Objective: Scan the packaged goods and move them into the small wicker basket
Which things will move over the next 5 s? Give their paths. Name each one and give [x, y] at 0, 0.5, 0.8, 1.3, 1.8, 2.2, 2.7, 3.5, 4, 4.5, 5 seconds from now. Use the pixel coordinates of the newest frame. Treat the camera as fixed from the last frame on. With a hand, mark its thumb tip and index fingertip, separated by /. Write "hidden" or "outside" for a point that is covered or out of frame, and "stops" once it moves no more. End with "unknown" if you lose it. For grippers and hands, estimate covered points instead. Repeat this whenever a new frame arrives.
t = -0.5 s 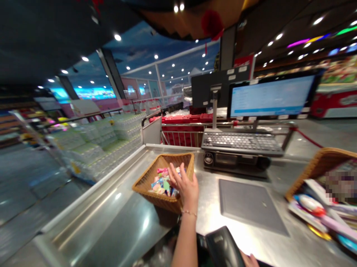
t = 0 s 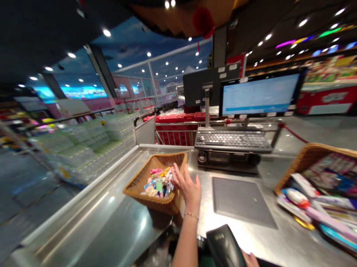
black handheld barcode scanner: hidden [235, 260] [240, 263] [252, 265] outside outside outside outside outside outside outside
long pink candy pack: [326, 219] [326, 219] [326, 219] [326, 219] [326, 219] [326, 219] [326, 219] [326, 219] [335, 224] [316, 219] [257, 196]
left hand: [193, 176]/[186, 165] [205, 177]/[198, 166] [213, 179]/[206, 167] [229, 184]/[221, 170] [242, 188]/[235, 173] [261, 198]/[255, 182] [287, 214]/[283, 194] [320, 221]/[326, 214] [327, 219]/[327, 217] [310, 210]/[315, 209] [254, 189]/[259, 189]

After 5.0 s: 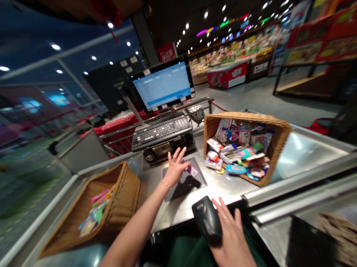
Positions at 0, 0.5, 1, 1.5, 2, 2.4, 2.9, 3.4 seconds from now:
black handheld barcode scanner: [207, 220] [199, 224] [189, 227] [180, 229] [173, 231] [167, 234] [161, 237] [154, 241]
long pink candy pack: [191, 171] [180, 170] [172, 170] [161, 171] [153, 172] [145, 174] [134, 178] [126, 181]
left hand: [186, 167]/[189, 165] [175, 169]/[177, 167] [165, 170]/[167, 168] [153, 172]/[157, 169] [144, 174]/[147, 171] [134, 176]/[138, 172] [122, 181]/[126, 177] [112, 187]/[117, 181]
right hand: [219, 235]/[208, 206] [211, 239]/[200, 209] [202, 244]/[188, 214] [192, 246]/[178, 218] [186, 248]/[173, 223] [179, 250]/[166, 225] [174, 252]/[161, 227] [167, 256]/[154, 231]

